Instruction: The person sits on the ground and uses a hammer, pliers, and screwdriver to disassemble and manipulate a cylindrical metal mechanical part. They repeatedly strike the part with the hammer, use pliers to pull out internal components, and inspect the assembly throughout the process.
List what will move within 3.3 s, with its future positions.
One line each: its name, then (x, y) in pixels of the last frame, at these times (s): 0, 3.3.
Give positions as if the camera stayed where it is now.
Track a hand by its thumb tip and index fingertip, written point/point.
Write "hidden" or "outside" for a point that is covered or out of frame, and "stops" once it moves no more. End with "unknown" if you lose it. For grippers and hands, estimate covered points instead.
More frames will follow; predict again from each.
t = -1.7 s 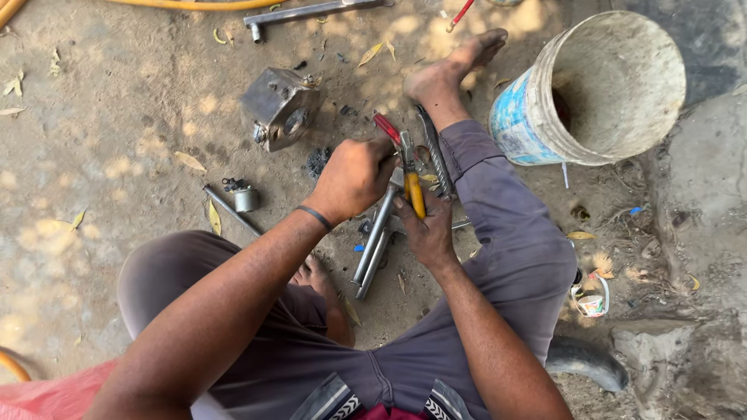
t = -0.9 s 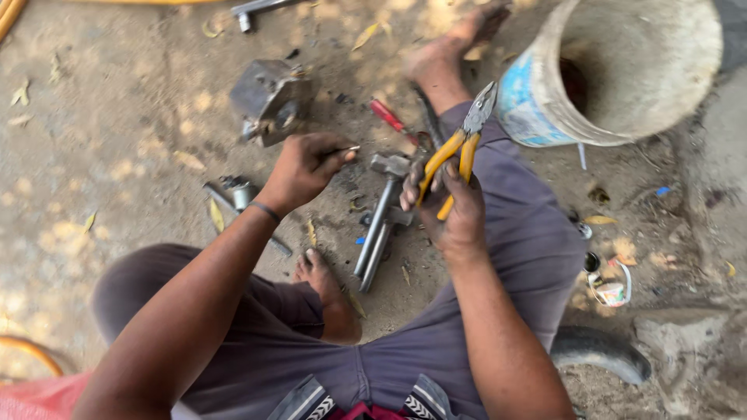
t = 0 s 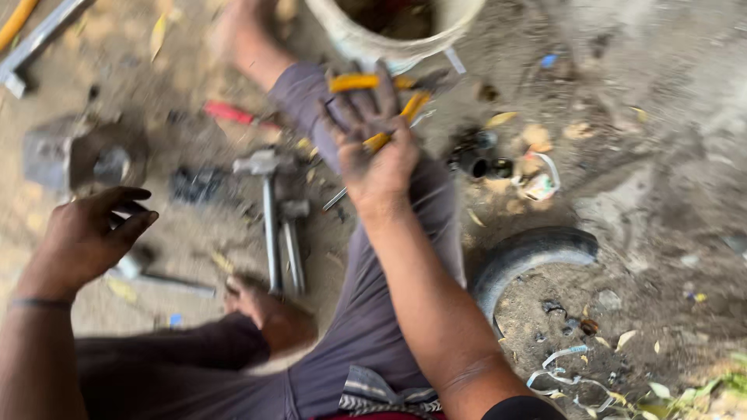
yellow-handled pliers: (391, 100) (213, 225)
left hand: (165, 211)/(154, 192) (78, 181)/(68, 196)
right hand: (400, 112)/(403, 63) (143, 185)/(141, 181)

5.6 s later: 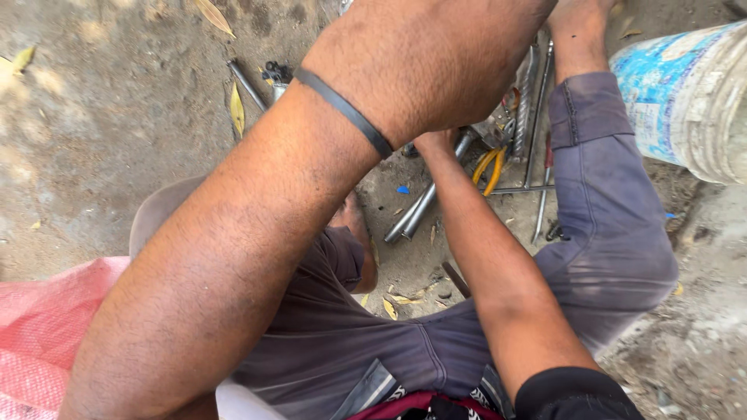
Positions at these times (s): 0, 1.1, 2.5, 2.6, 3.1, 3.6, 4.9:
bunch of black broken fragments: hidden (409, 87) (375, 113) (383, 117) (364, 103) (371, 109) (373, 102)
left hand: (495, 34)/(521, 8) (392, 93)/(377, 71) (380, 54)/(386, 65) (388, 54)/(396, 74) (362, 46)/(375, 63) (374, 57)/(385, 75) (371, 54)/(383, 70)
right hand: (379, 95)/(412, 60) (384, 112)/(364, 60) (378, 109)/(399, 81) (368, 101)/(385, 72) (393, 119)/(375, 64) (384, 98)/(387, 85) (403, 139)/(388, 112)

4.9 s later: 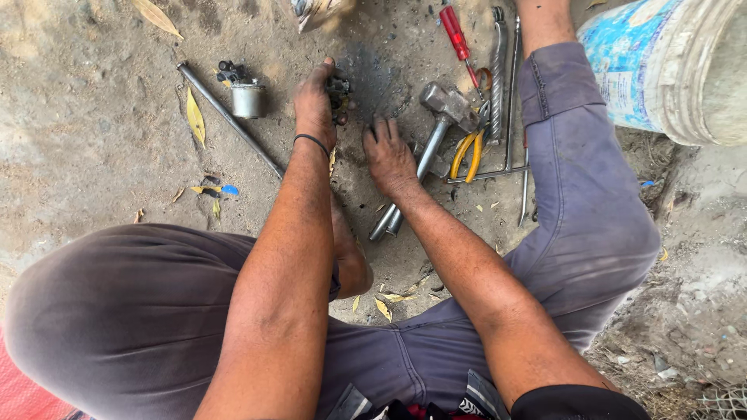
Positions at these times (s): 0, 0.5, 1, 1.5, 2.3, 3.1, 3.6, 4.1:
hexagonal iron weight: (320, 12) (320, 12) (320, 12) (320, 12) (320, 12) (320, 12) (320, 12) outside
bunch of black broken fragments: (337, 93) (346, 103) (345, 103) (350, 103) (367, 86) hidden hidden hidden
left hand: (329, 42)/(345, 59) (353, 53)/(358, 73) (341, 54)/(358, 68) (348, 54)/(359, 73) (375, 35)/(389, 60) (679, 351)/(669, 341) outside outside
right hand: (374, 130)/(355, 103) (361, 108)/(373, 89) (373, 99)/(376, 93) (383, 136)/(365, 118) (411, 171)/(425, 164) (493, 146)/(495, 141) (530, 117)/(521, 119) (510, 123)/(503, 125)

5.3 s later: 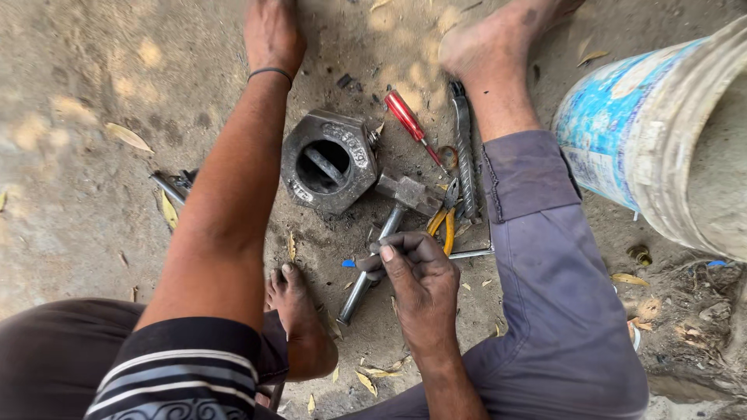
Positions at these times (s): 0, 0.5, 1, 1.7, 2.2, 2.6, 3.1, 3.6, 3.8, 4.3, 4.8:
yellow-handled pliers: (445, 218) (445, 218) (445, 218) (445, 218) (445, 218) (445, 218) (445, 218) (445, 218) (445, 218) (443, 204) (443, 187)
cylindrical metal part with black top: (187, 181) (187, 181) (187, 181) (198, 168) (207, 158) (294, 307) (298, 288) (310, 269) (304, 249) (291, 222) (270, 218)
metal ring terminal: hidden hidden hidden hidden hidden hidden (348, 226) (331, 215) (319, 193) hidden hidden
right hand: (386, 250)/(383, 244) (411, 238)/(416, 230) (499, 186)/(497, 193) (450, 184)/(448, 187) (429, 182)/(428, 186) (355, 309)/(354, 252) (363, 246)/(368, 212) (340, 262)/(350, 233) (417, 205)/(417, 197) (409, 221)/(474, 211) (427, 193)/(424, 202)

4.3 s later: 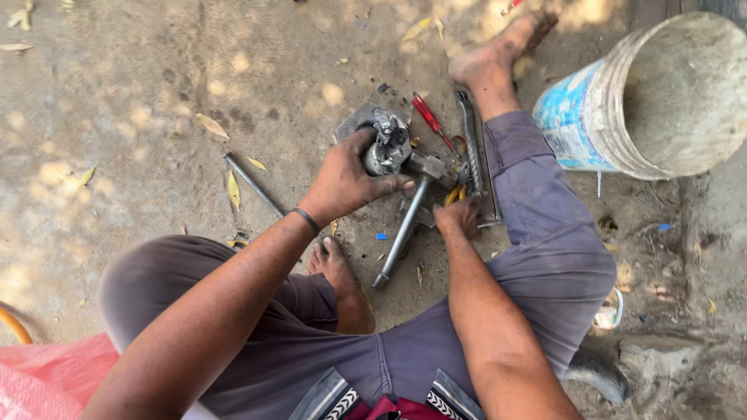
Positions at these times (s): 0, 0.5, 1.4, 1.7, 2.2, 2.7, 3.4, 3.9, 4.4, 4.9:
yellow-handled pliers: (456, 190) (463, 162) (397, 167) (391, 170) (374, 184) (384, 176) (392, 166) (389, 168) stops
cylindrical metal part with black top: (386, 146) (379, 135) (346, 128) (348, 137) (342, 135) (350, 147) (356, 147) (353, 144) (358, 153) (358, 153)
left hand: (410, 187)/(386, 144) (403, 166)/(365, 117) (370, 149)/(339, 112) (372, 159)/(340, 120) (357, 153)/(327, 118) (358, 159)/(341, 127) (361, 167)/(342, 130) (350, 162)/(336, 128) (364, 181)/(351, 136) (368, 181)/(358, 129)
right hand: (431, 203)/(480, 194) (450, 170)/(446, 179) (402, 211)/(390, 181) (393, 204)/(393, 181) (383, 217)/(369, 201) (387, 205)/(379, 198) (401, 197)/(390, 178) (401, 206)/(388, 184) (401, 202)/(388, 185) (400, 200)/(382, 184)

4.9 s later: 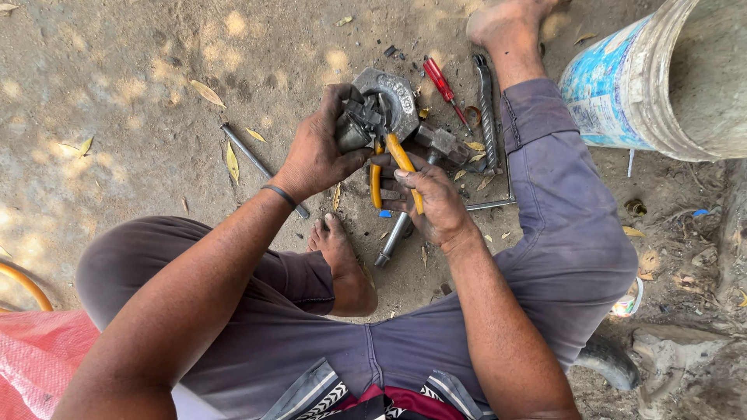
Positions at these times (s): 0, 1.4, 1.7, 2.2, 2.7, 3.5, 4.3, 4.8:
yellow-handled pliers: (388, 146) (397, 142) (395, 154) (383, 155) (412, 136) (394, 188) stops
cylindrical metal part with black top: (356, 125) (348, 128) (355, 124) (348, 134) (347, 135) (347, 139) (344, 150) (333, 146)
metal ring terminal: hidden (381, 104) (387, 102) (373, 103) hidden hidden (410, 101) hidden
left hand: (367, 155)/(356, 97) (363, 157)/(352, 103) (371, 154)/(358, 98) (363, 156)/(362, 103) (369, 146)/(357, 117) (366, 153)/(350, 126) (365, 167)/(350, 139) (353, 163)/(341, 142)
right hand: (400, 177)/(383, 159) (396, 176)/(385, 162) (398, 186)/(383, 170) (387, 176)/(377, 179) (395, 158)/(401, 167) (403, 118)/(417, 107) (414, 108)/(416, 92) (415, 106)/(426, 86)

